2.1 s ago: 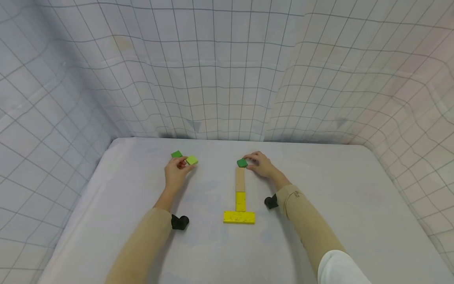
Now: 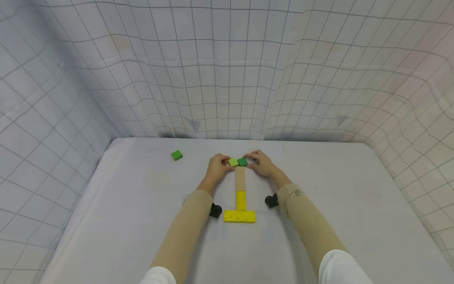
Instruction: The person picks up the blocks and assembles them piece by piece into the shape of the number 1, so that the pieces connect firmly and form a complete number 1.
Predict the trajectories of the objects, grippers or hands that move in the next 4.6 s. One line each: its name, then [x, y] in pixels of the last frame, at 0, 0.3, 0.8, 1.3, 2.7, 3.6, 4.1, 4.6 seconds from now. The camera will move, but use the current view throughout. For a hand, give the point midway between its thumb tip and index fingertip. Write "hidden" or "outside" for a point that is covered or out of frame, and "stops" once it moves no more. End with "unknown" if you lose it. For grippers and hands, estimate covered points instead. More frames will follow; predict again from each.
left hand: [225, 163] [225, 164] [226, 165] [226, 165] [212, 157] [173, 155] [167, 157] [168, 157]

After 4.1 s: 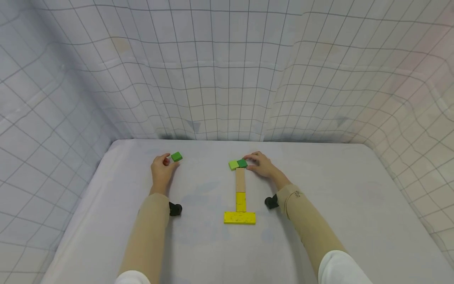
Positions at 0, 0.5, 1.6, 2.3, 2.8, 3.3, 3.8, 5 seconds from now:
medium green square block: [177, 156] [177, 156] [179, 155] [203, 158] [218, 165] [224, 168] stops
left hand: [167, 159] [168, 159] [171, 156] [194, 159] [209, 166] [215, 170] [216, 172] [218, 172]

